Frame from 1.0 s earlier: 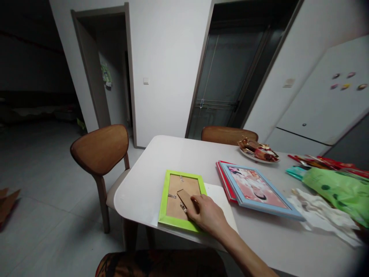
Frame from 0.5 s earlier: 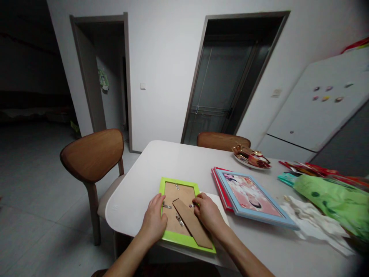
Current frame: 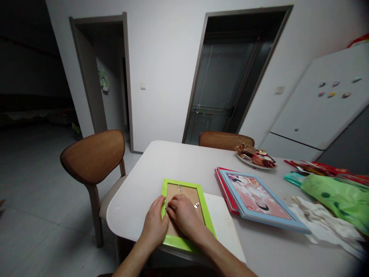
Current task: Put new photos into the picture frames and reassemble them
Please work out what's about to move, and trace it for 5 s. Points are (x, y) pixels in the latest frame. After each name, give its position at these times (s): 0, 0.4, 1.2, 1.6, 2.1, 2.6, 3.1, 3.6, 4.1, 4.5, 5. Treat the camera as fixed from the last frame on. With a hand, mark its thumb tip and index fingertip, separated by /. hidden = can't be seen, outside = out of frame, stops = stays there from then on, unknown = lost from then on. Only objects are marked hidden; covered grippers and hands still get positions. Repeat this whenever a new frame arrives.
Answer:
brown backing board with stand: (186, 212) (186, 212) (186, 212) (186, 212) (186, 212) (183, 213) (160, 202) (133, 209) (129, 215) stops
photo of a woman in a pale gown: hidden hidden hidden hidden hidden hidden (187, 215) (187, 215) (188, 211) (156, 203) (173, 214)
left hand: (163, 215)/(166, 197) (163, 215)/(166, 198) (161, 221)/(165, 200) (161, 221)/(165, 200) (161, 221)/(164, 200) (161, 221)/(163, 201) (148, 199)/(151, 200) (126, 203)/(124, 193) (202, 242)/(202, 211) (141, 212)/(141, 196) (158, 222)/(159, 211)
right hand: (170, 207)/(169, 210) (169, 202)/(167, 206) (180, 189)/(178, 189) (180, 200)/(174, 195) (184, 221)/(175, 219) (186, 221)/(183, 206) (188, 209)/(185, 198) (207, 215)/(208, 199) (205, 205)/(208, 191) (207, 211)/(207, 198) (203, 215)/(200, 207)

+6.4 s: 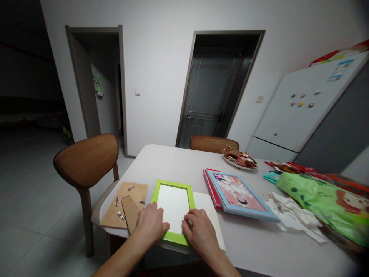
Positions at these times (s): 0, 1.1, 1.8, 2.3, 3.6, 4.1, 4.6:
brown backing board with stand: (126, 205) (126, 205) (126, 205) (122, 207) (170, 211) stops
white paper sheet: (208, 213) (190, 188) (171, 209) (170, 209) hidden hidden hidden
left hand: (167, 222)/(162, 217) (168, 239)/(167, 221) (169, 235)/(172, 228) (140, 230)/(142, 212) (170, 241)/(169, 225) (166, 248)/(166, 235) (166, 248)/(166, 235)
right hand: (186, 220)/(184, 222) (205, 195)/(205, 183) (185, 219)/(180, 215) (176, 217)/(173, 213) (184, 228)/(180, 217) (172, 229)/(168, 218) (174, 247)/(166, 234)

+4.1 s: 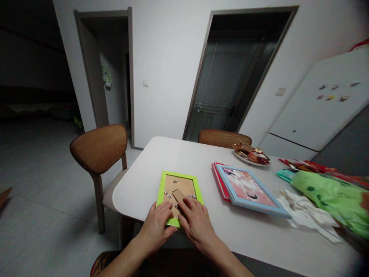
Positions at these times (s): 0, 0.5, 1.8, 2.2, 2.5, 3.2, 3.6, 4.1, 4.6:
green picture frame: (180, 199) (180, 200) (180, 202) (181, 201) (181, 203) (181, 203) (179, 205) (184, 191) (178, 172)
brown backing board with stand: (179, 198) (179, 198) (179, 201) (179, 201) (179, 201) (179, 201) (179, 201) (184, 189) hidden
left hand: (174, 231)/(174, 219) (174, 230)/(174, 219) (175, 232)/(175, 218) (175, 233)/(176, 218) (174, 234)/(175, 220) (172, 233)/(173, 211) (172, 238)/(174, 218) (185, 219)/(187, 212) (163, 177)/(159, 166)
right hand: (181, 214)/(177, 204) (182, 230)/(175, 218) (188, 199)/(184, 197) (169, 196)/(169, 200) (173, 190)/(171, 194) (177, 179)/(178, 180) (176, 177)/(178, 181) (200, 185)/(195, 183) (192, 176)/(189, 171)

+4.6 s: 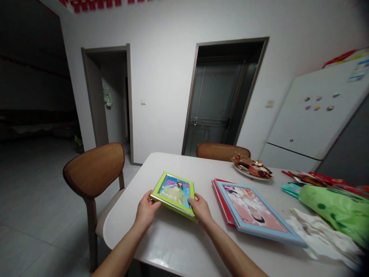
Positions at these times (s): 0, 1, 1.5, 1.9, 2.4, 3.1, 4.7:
green picture frame: (175, 194) (170, 181) (170, 181) (170, 181) (170, 181) (170, 181) (163, 181)
photo of a woman in a pale gown: (175, 192) (170, 181) (170, 181) (170, 181) (170, 181) (170, 181) (163, 180)
light blue picture frame: (255, 210) (255, 210) (245, 217) (209, 238) (186, 236) (173, 231) (172, 240)
pink portrait photo with cream printed back: (255, 209) (255, 209) (244, 215) (206, 228) (186, 230) (174, 228) (172, 241)
red picture frame with purple photo: hidden hidden (280, 230) (280, 230) (280, 230) (239, 195) (192, 167)
left hand: (159, 201)/(154, 188) (161, 203)/(160, 191) (191, 241)/(190, 218) (187, 227)/(191, 213) (170, 228)/(170, 220) (161, 246)/(172, 239) (152, 176)/(150, 180)
right hand: (190, 198)/(187, 192) (206, 200)/(207, 188) (231, 235)/(219, 215) (209, 275)/(194, 253) (229, 276)/(209, 244) (243, 203)/(254, 200) (172, 186)/(170, 185)

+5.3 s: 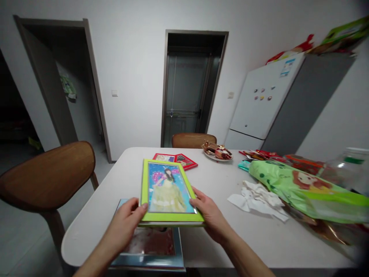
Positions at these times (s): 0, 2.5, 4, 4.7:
green picture frame: (168, 192) (239, 231) stops
photo of a woman in a pale gown: (168, 189) (238, 229) stops
light blue picture frame: (150, 237) (123, 229) (161, 245) (159, 238)
brown backing board with stand: hidden hidden (153, 253) (149, 245)
pink portrait photo with cream printed back: (150, 239) (123, 227) hidden hidden
left hand: (149, 205)/(148, 212) (127, 265)/(129, 247) (134, 225)/(132, 222) (132, 238)/(132, 219)
right hand: (190, 200)/(183, 185) (161, 187)/(163, 179) (178, 242)/(172, 230) (171, 227)/(167, 225)

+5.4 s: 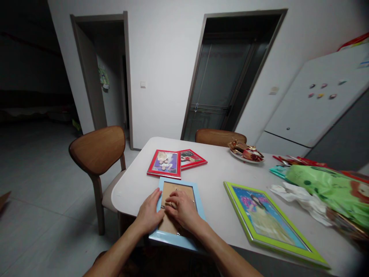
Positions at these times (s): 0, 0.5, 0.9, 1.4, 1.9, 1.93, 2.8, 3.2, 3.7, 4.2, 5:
light blue picture frame: (179, 212) (179, 211) (179, 210) (179, 208) (179, 208) (179, 207) (187, 209) (190, 207) (192, 215) stops
brown backing board with stand: (178, 209) (178, 209) (178, 209) (178, 206) (179, 202) (179, 202) (133, 197) stops
pink portrait photo with cream printed back: hidden hidden hidden hidden hidden hidden (186, 206) (184, 198) (161, 204) (162, 203) (199, 214)
left hand: (159, 210)/(161, 191) (160, 208)/(162, 191) (160, 209)/(161, 191) (161, 205)/(162, 188) (165, 199)/(164, 186) (166, 198)/(165, 187) (137, 197)/(137, 185) (189, 223)/(195, 202) (144, 216)/(141, 202) (154, 230)/(168, 213) (178, 238)/(180, 213)
right hand: (167, 205)/(165, 200) (166, 200)/(166, 201) (180, 235)/(175, 232) (178, 222)/(175, 224) (187, 207)/(182, 195) (186, 207)/(182, 195) (205, 202)/(209, 191) (201, 197)/(202, 182) (210, 205)/(211, 196) (205, 204)/(203, 195) (211, 203)/(205, 193)

